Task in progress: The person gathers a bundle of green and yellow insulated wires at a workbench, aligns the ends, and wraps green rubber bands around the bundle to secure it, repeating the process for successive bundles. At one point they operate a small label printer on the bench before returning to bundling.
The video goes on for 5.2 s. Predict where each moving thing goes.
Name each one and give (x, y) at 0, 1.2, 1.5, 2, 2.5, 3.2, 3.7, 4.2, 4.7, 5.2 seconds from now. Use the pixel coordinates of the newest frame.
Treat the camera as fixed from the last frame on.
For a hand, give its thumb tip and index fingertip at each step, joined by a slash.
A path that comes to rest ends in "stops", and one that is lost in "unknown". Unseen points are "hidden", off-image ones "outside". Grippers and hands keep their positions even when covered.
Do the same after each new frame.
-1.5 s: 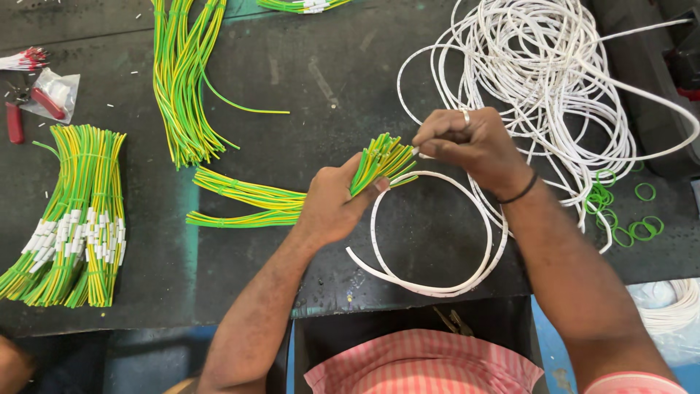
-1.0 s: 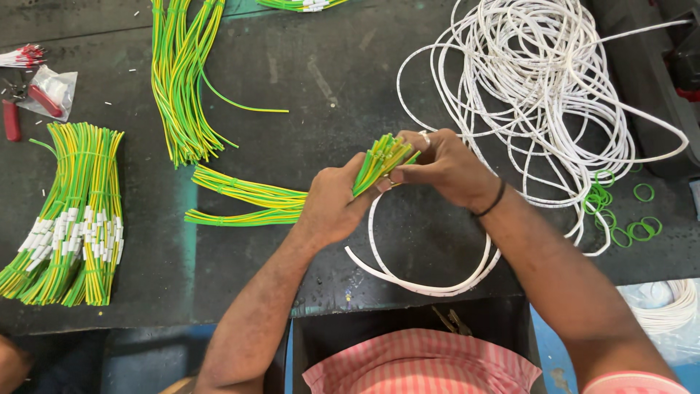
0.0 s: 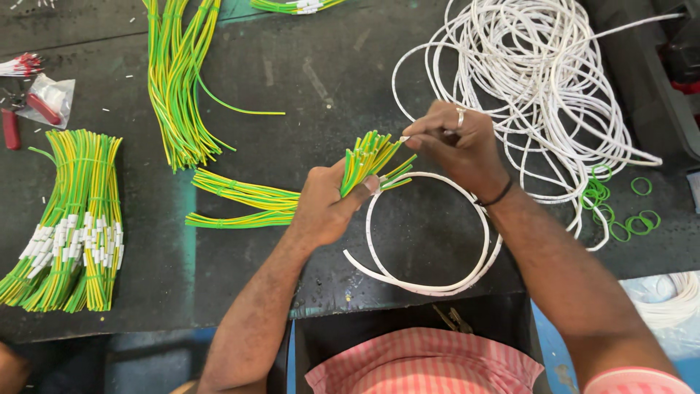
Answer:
green and yellow wire bundle: (353, 176) (358, 173) (361, 173) (362, 170) (362, 167) (360, 163) (364, 164) (366, 166) (364, 170) (344, 182)
looped length of white tubing: (431, 236) (418, 228) (426, 230) (431, 221) (429, 218) (421, 212) (421, 214) (423, 222) (427, 221) (423, 234)
left hand: (375, 182)/(374, 162) (378, 177)/(365, 170) (380, 175)/(377, 158) (382, 170)/(381, 155) (381, 169)/(381, 155) (378, 165)/(378, 147) (380, 165)/(378, 151) (382, 166)/(371, 161) (383, 167)/(364, 164) (369, 179)/(363, 182)
right hand: (411, 143)/(412, 133) (386, 170)/(379, 156) (402, 166)/(387, 151) (425, 129)/(419, 124) (412, 141)/(410, 132) (403, 140)/(405, 142) (392, 154)/(391, 153) (392, 166)/(390, 166) (429, 128)/(411, 128) (414, 148)/(411, 144)

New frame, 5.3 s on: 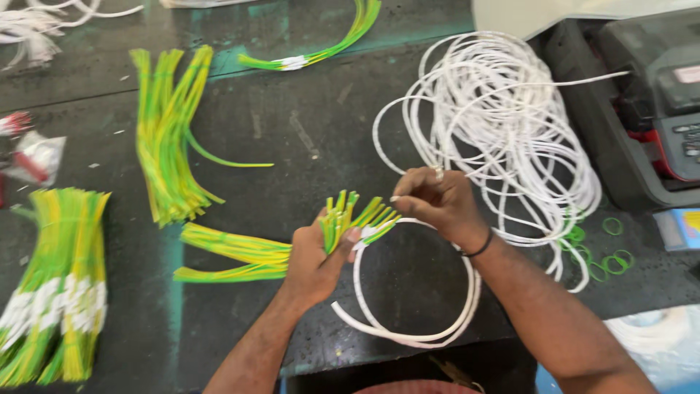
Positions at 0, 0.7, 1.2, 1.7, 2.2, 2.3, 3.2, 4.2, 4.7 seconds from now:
green and yellow wire bundle: (332, 234) (336, 239) (347, 236) (352, 235) (351, 224) (351, 224) (342, 220) (355, 219) (361, 218)
looped length of white tubing: (416, 283) (416, 286) (416, 278) (416, 280) (414, 267) stops
left hand: (356, 231)/(350, 238) (358, 237)/(353, 229) (369, 233)/(360, 232) (371, 233)/(362, 231) (367, 220)/(361, 223) (368, 219)/(362, 223) (362, 216)/(358, 234) (372, 215)/(366, 218) (377, 218)/(365, 214)
right hand: (396, 204)/(399, 203) (396, 209)/(390, 202) (401, 202)/(400, 198) (387, 217)/(385, 195) (412, 188)/(401, 176) (409, 188)/(400, 177) (389, 191)/(386, 185) (404, 189)/(399, 185) (402, 195)/(394, 184)

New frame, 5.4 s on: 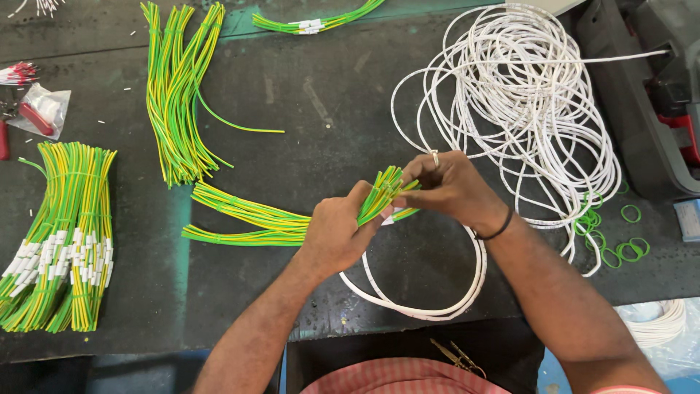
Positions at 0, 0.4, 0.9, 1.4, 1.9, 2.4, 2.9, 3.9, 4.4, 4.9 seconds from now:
green and yellow wire bundle: (371, 205) (361, 203) (362, 203) (358, 203) (357, 202) (359, 201) (362, 202) (370, 205) (373, 205) (376, 204)
right hand: (399, 200)/(397, 190) (432, 160)/(425, 147) (412, 165)/(408, 152) (416, 168)/(416, 161) (417, 171)/(415, 167) (417, 180)/(406, 176) (416, 169)/(416, 158) (411, 178)/(405, 170) (402, 198)/(397, 186) (402, 196)/(402, 178)

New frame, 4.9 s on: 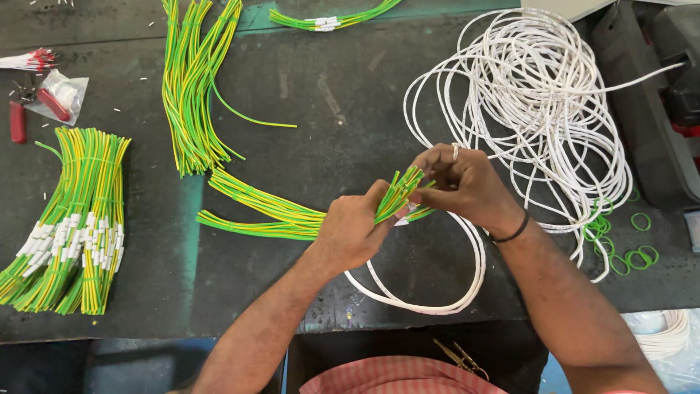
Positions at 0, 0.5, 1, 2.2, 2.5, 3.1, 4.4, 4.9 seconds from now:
green and yellow wire bundle: (388, 204) (373, 198) (376, 195) (389, 219) (388, 211) (383, 204) (379, 203) (395, 223)
looped length of white tubing: (424, 257) (424, 254) (409, 264) (411, 267) (411, 268) (409, 267) (409, 271) (408, 273)
left hand: (404, 211)/(391, 196) (391, 199)/(377, 188) (399, 205)/(396, 188) (413, 242)/(409, 220) (411, 229)/(415, 203) (406, 216)/(410, 192) (400, 219)/(402, 191) (399, 227)/(406, 211)
right hand: (414, 197)/(416, 179) (436, 185)/(410, 161) (406, 172)/(396, 180) (410, 165)/(403, 176) (404, 182)/(384, 174) (428, 179)/(422, 160) (475, 145)/(453, 153) (408, 197)/(394, 179)

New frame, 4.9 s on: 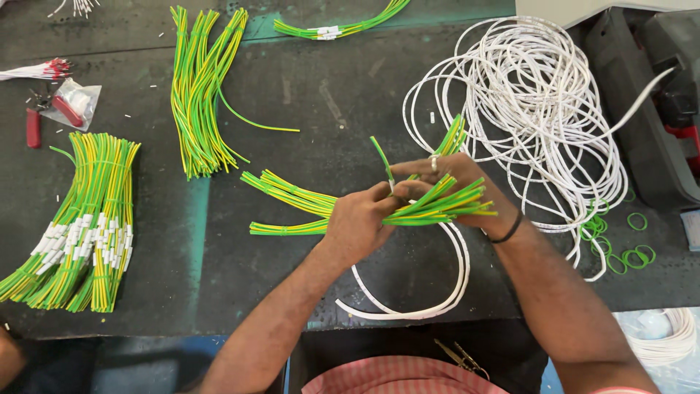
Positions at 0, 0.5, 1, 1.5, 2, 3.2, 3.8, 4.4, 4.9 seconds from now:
green and yellow wire bundle: (394, 216) (383, 199) (382, 199) (385, 193) (384, 196) (353, 188) (353, 190) (358, 193) (359, 195)
left hand: (398, 220)/(404, 204) (388, 209)/(393, 190) (385, 206)/(389, 189) (393, 200)/(387, 191) (397, 206)/(389, 184) (377, 191)/(373, 178) (378, 194)/(376, 179) (382, 199)/(383, 188) (383, 198)/(383, 185)
right hand: (406, 190)/(393, 174) (425, 155)/(424, 161) (429, 163)/(428, 158) (420, 176)/(410, 149) (432, 173)/(415, 164) (413, 186)/(400, 170) (419, 172)/(416, 168) (442, 154)/(443, 146) (451, 154)/(449, 145)

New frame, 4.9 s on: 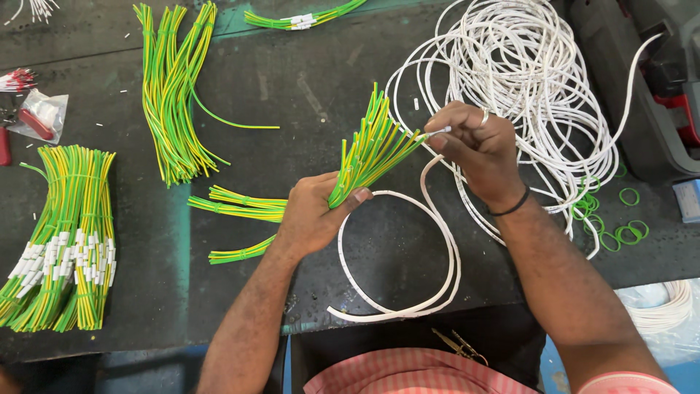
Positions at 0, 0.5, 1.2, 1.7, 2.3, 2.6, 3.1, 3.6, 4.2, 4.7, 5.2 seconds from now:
green and yellow wire bundle: (342, 189) (345, 190) (346, 193) (350, 196) (346, 198) (349, 199) (355, 203) (346, 196) stops
left hand: (367, 192)/(368, 178) (369, 195)/(369, 180) (367, 200)/(369, 186) (372, 203)/(374, 188) (372, 202)/(371, 195) (371, 207)/(372, 199) (378, 211)/(380, 194) (368, 201)/(369, 193) stops
right hand: (434, 141)/(432, 132) (443, 137)/(446, 129) (447, 150)/(439, 142) (388, 185)/(381, 178) (452, 145)/(452, 133) (451, 144)/(454, 134) (401, 193)/(398, 179) (446, 142)/(429, 132) (413, 162)/(399, 140) (396, 184)/(393, 160) (399, 176)/(398, 154)

